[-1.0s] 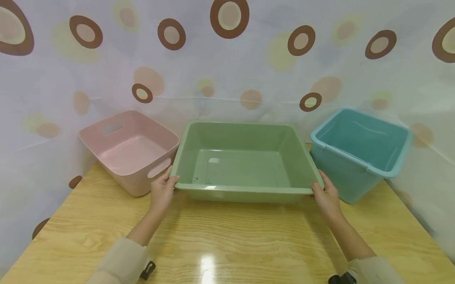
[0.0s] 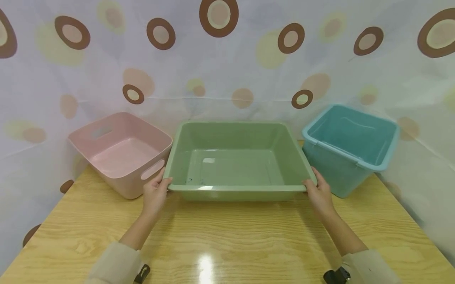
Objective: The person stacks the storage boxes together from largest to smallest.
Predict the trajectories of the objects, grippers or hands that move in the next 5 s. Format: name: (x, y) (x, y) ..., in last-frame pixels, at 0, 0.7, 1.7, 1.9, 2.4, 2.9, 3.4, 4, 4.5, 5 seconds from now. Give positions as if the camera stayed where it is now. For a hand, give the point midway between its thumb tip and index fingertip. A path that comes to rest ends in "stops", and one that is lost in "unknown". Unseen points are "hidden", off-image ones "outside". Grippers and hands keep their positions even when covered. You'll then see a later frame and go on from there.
green plastic tub: (237, 163) (239, 164) (238, 166) (238, 166) (238, 167) (239, 168) (239, 169) stops
left hand: (176, 170) (176, 171) (175, 175) (175, 175) (175, 177) (174, 178) (174, 179) stops
right hand: (311, 171) (311, 171) (312, 175) (313, 175) (313, 176) (313, 177) (314, 179) stops

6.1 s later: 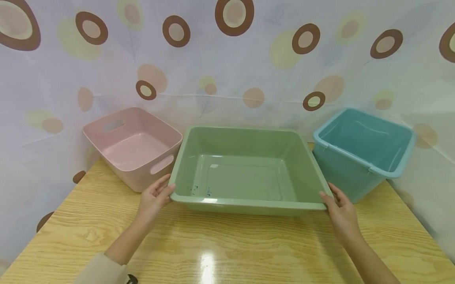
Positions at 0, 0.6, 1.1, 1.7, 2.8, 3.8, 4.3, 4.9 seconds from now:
left hand: (180, 179) (170, 180) (152, 183) (130, 181) (116, 158) (122, 159) (124, 162) (123, 165)
right hand: (327, 184) (331, 182) (311, 184) (263, 188) (174, 198) (157, 178) (157, 168) (158, 165)

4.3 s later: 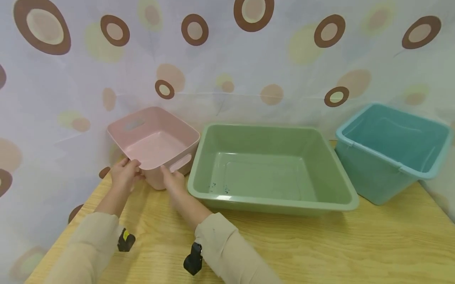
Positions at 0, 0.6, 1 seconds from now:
pink storage basket: (154, 146) (147, 145) (147, 136)
right hand: (176, 166) (177, 163) (176, 156)

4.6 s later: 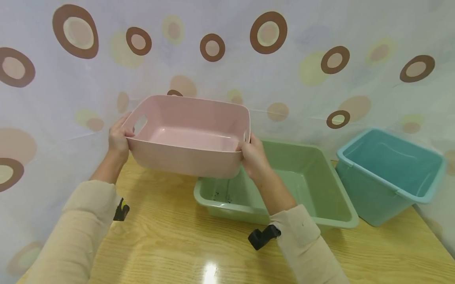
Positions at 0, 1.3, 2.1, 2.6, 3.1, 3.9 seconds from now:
pink storage basket: (188, 136) (208, 135) (226, 137) (247, 141) (265, 146) (274, 164)
left hand: (140, 124) (160, 122) (177, 126) (196, 129) (215, 133) (228, 149)
right hand: (244, 139) (266, 135) (287, 137) (308, 140) (326, 146) (334, 166)

